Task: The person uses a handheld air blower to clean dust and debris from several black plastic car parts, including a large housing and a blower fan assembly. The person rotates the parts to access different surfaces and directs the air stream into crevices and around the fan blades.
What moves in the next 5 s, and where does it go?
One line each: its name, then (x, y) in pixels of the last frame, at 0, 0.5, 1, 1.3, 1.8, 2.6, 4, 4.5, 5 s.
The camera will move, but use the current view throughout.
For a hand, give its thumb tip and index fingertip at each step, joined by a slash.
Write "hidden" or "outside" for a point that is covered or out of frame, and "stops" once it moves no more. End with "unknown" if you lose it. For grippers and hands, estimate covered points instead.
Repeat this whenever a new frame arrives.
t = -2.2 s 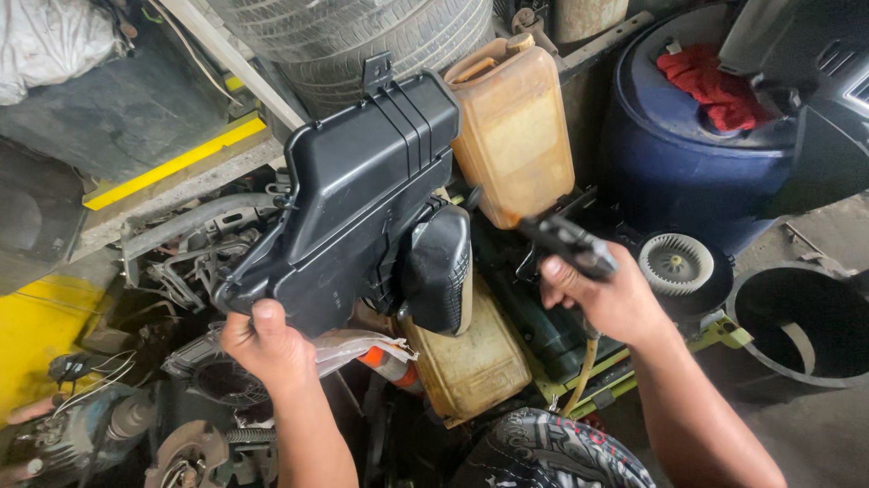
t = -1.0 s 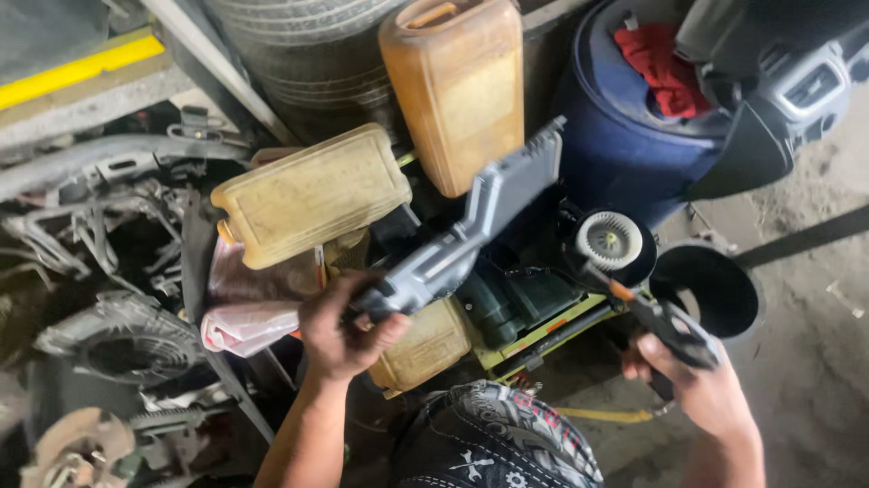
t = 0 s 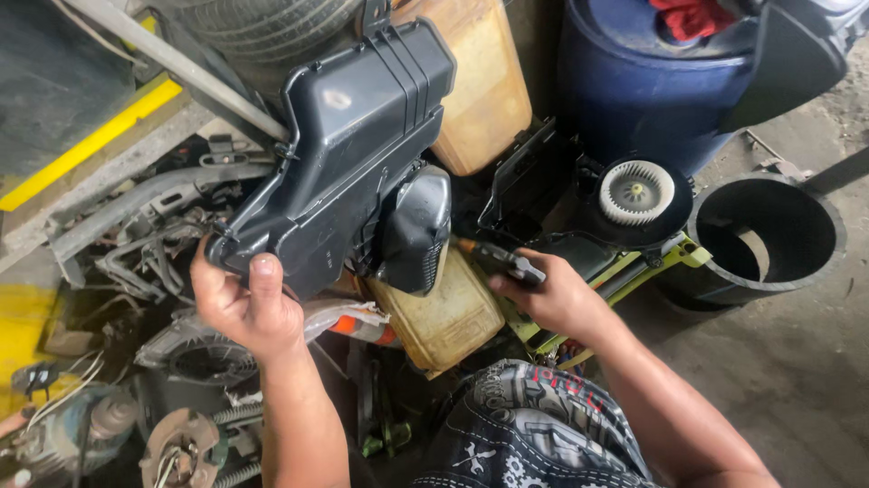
large black plastic duct housing: (346, 169) (317, 167) (286, 186) (265, 202) (228, 220) (206, 279) (132, 288) (154, 262) (186, 229)
black and orange air blow gun: (506, 262) (458, 288) (491, 282) (472, 289) (483, 255) (462, 244) (462, 266) (441, 251) (409, 192)
left hand: (262, 262)/(233, 228) (235, 281)/(205, 247) (185, 294)/(158, 272) (166, 275)/(135, 256) (91, 346)/(67, 319) (29, 446)/outside outside outside (3, 355)/(9, 319)
right hand: (492, 280)/(502, 277) (445, 307)/(464, 300) (477, 304)/(485, 296) (460, 310)/(472, 300) (470, 288)/(478, 282) (453, 266)/(469, 269) (454, 280)/(470, 291) (430, 274)/(452, 284) (393, 219)/(419, 230)

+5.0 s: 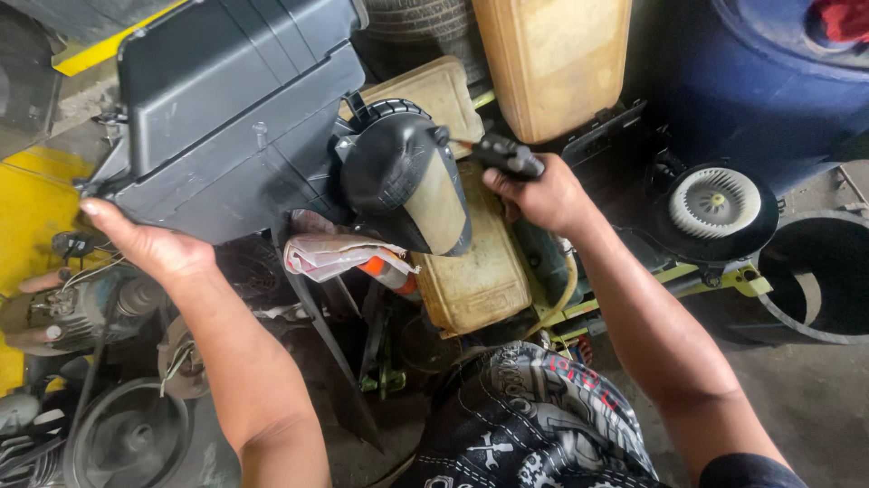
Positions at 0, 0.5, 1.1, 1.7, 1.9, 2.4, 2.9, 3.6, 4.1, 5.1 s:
large black plastic duct housing: (265, 136) (307, 116) (325, 97) (332, 91) (321, 95) (280, 58) (362, 50) stops
black blower fan assembly with white wheel: (672, 206) (672, 206) (672, 206) (672, 206) (672, 206) (672, 206) (672, 206) (672, 206) (653, 233) (663, 201)
black and orange air blow gun: (506, 156) (513, 145) (496, 258) (534, 259) (554, 275) (569, 299) (602, 327) (647, 338) (863, 409) (771, 363)
left hand: (89, 211)/(95, 178) (136, 178)/(146, 151) (182, 147)/(202, 139) (175, 139)/(201, 139) (130, 116)/(148, 140) (409, 109)/(364, 89) (449, 131)/(453, 93) (570, 255)/(572, 240) (684, 325)/(686, 301) (655, 209)/(635, 204)
right hand: (483, 180)/(503, 199) (480, 171)/(494, 184) (484, 267)/(502, 263) (525, 273)/(536, 275) (539, 291)/(543, 291) (550, 311)/(553, 310) (578, 334)/(582, 336) (631, 349)/(630, 354) (832, 400)/(819, 423) (744, 368)/(718, 375)

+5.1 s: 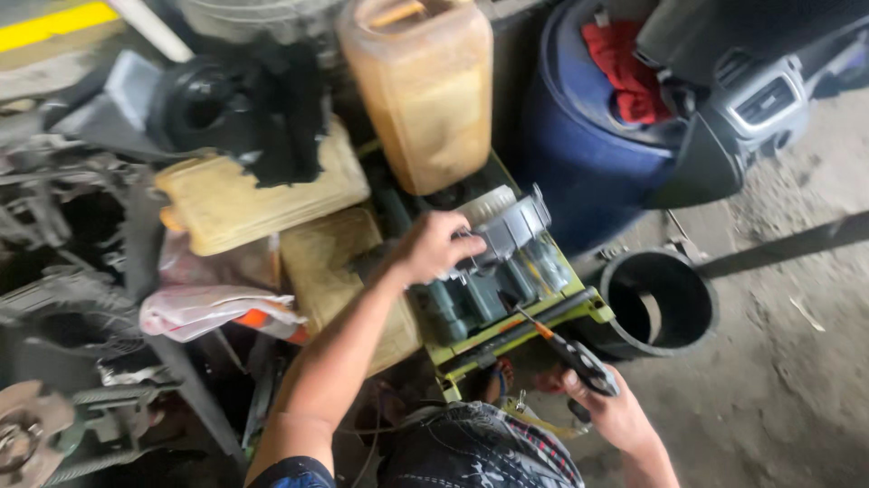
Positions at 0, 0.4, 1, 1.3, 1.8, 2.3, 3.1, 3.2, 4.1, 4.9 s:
black blower fan assembly with white wheel: (482, 237) (363, 220) (302, 238) (296, 271) (298, 246) (292, 247) (290, 241) stops
black and orange air blow gun: (584, 363) (509, 305) (412, 288) (429, 269) (443, 247) (385, 209) (355, 257) (358, 260) (363, 239) (338, 260)
left hand: (479, 244)/(467, 240) (349, 178)/(353, 190) (272, 194)/(269, 205) (317, 236)/(300, 205) (294, 224)/(281, 175) (275, 223)/(249, 178) (267, 205)/(241, 164) (262, 205)/(239, 164) stops
right hand: (563, 372)/(552, 381) (484, 317)/(487, 333) (390, 315)/(410, 300) (408, 291)/(431, 302) (424, 256)/(447, 284) (363, 221)/(391, 249) (336, 276)/(361, 286) (341, 272)/(366, 284) (343, 248)/(366, 265) (317, 279)/(340, 284)

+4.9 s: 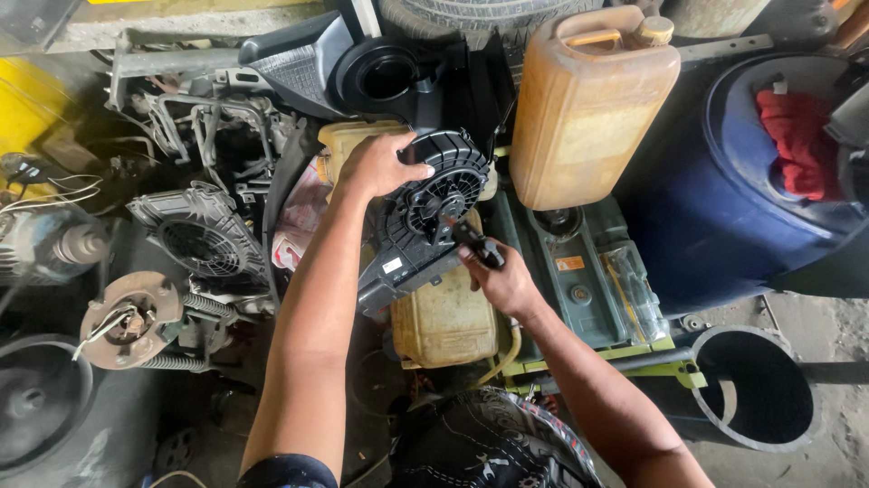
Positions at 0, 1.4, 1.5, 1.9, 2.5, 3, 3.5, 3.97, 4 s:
black blower fan assembly with white wheel: (429, 210) (428, 210) (427, 209) (428, 210) (424, 210) (422, 210) (416, 215) (403, 225) (403, 225)
black and orange air blow gun: (479, 245) (478, 259) (477, 259) (474, 266) (488, 269) (490, 259) (517, 241) (508, 242) (507, 242)
left hand: (428, 176)/(412, 132) (426, 175)/(410, 132) (426, 175)/(410, 133) (425, 175)/(407, 133) (421, 174)/(404, 133) (419, 176)/(401, 134) (408, 177)/(390, 137) (383, 195)/(364, 150) (382, 196)/(364, 152)
right hand: (457, 255)/(468, 268) (464, 268)/(474, 280) (460, 268)/(471, 280) (460, 275)/(472, 288) (473, 279)/(482, 292) (474, 267)/(482, 285) (499, 241)/(503, 263) (493, 244)/(498, 266) (491, 246)/(497, 268)

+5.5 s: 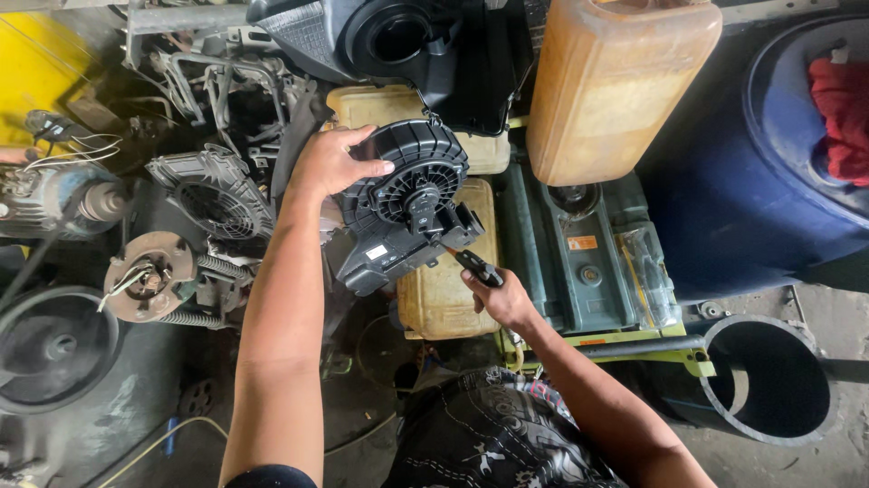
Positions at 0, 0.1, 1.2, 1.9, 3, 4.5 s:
black and orange air blow gun: (477, 267) (474, 268) (540, 206) (513, 231) (484, 249) (492, 265)
right hand: (463, 274)/(476, 295) (460, 275)/(472, 295) (519, 206)/(523, 231) (497, 233)/(502, 255) (470, 254)/(481, 277) (480, 269)/(492, 290)

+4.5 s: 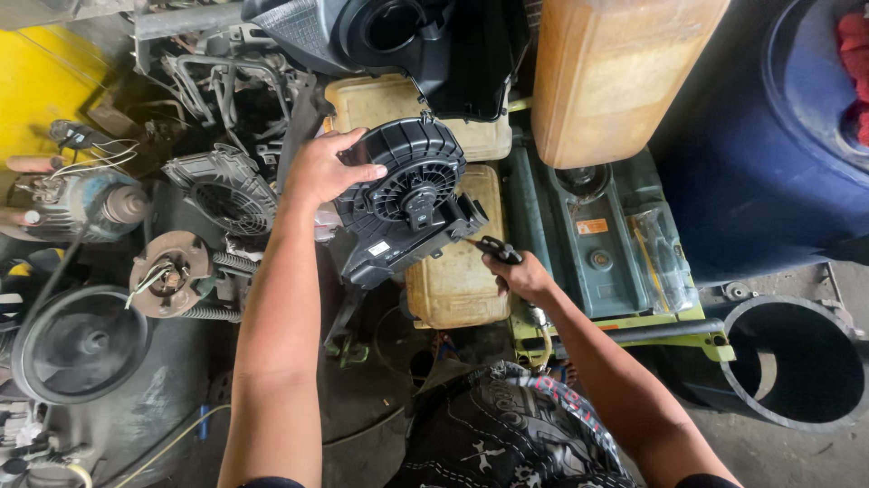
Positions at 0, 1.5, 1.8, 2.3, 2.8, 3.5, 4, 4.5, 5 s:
black and orange air blow gun: (498, 251) (432, 269) (427, 278) (459, 273) (496, 249) (508, 247) (513, 259) (491, 277) (491, 271)
right hand: (486, 256)/(499, 276) (420, 278)/(435, 289) (418, 287)/(433, 292) (449, 280)/(458, 295) (481, 255)/(487, 269) (492, 250)/(501, 271) (497, 262)/(505, 282) (481, 281)/(492, 299) (480, 275)/(485, 287)

